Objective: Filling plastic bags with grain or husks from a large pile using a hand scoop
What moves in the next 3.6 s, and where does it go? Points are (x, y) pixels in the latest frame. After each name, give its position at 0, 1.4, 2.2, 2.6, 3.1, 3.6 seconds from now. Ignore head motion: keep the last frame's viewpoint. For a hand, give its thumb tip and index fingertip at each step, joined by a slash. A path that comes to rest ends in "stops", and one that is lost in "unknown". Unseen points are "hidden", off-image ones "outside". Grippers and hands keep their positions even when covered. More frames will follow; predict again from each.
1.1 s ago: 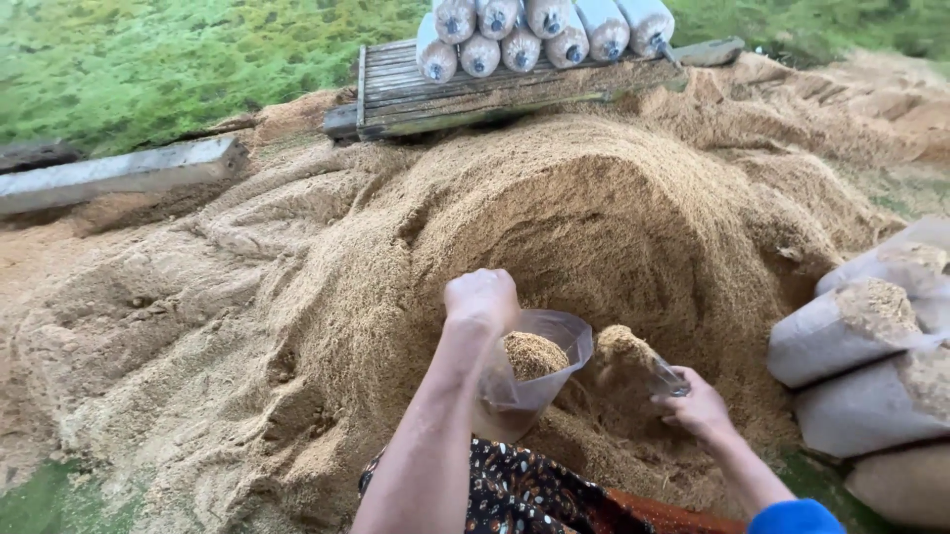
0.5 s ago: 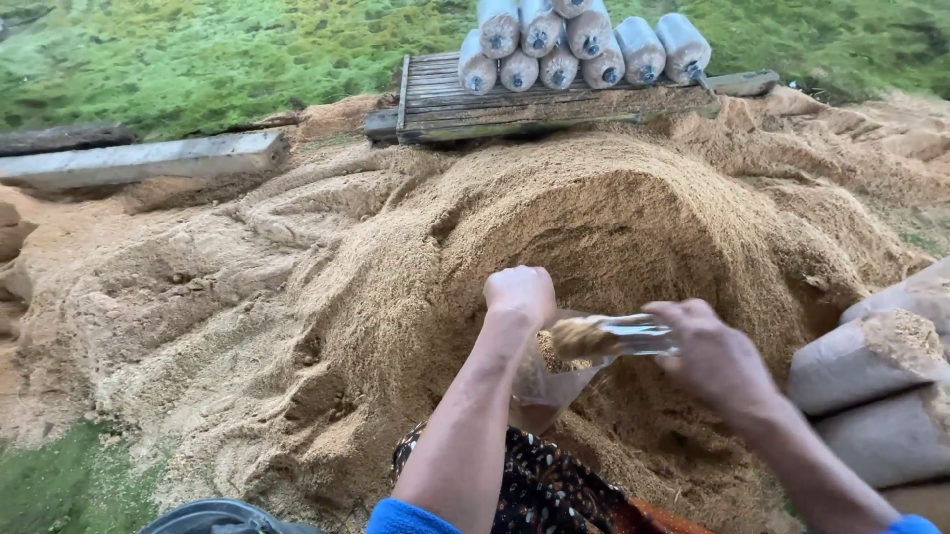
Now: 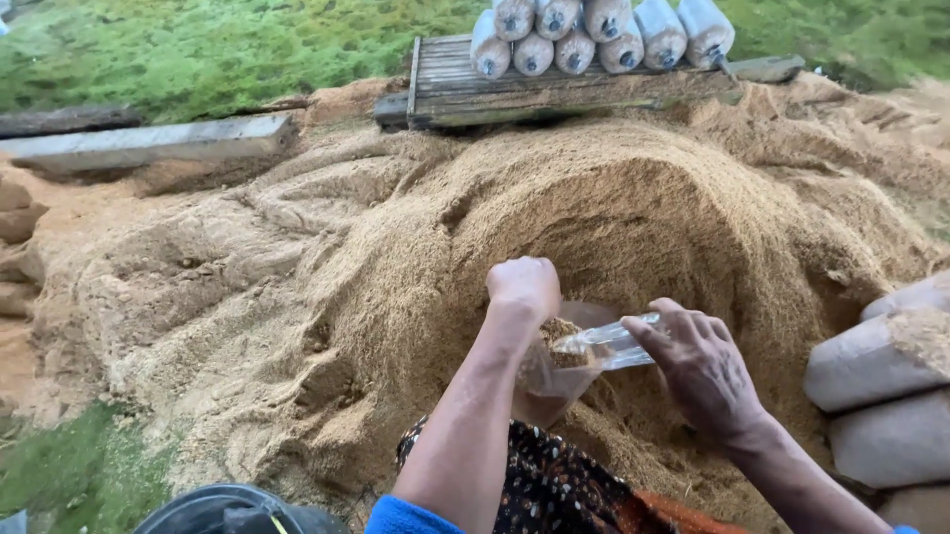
clear plastic hand scoop: (609, 343) (644, 403) (702, 358) (695, 347) (671, 355) (682, 348)
left hand: (547, 297)/(527, 309) (540, 311)/(527, 316) (539, 309)/(529, 311) (537, 315)/(532, 316) (542, 312)/(536, 315) (552, 325)/(555, 325)
right hand: (654, 343)/(628, 314) (642, 426)/(652, 406) (710, 395)/(723, 359) (715, 385)/(717, 341) (684, 395)/(696, 354) (694, 389)/(706, 346)

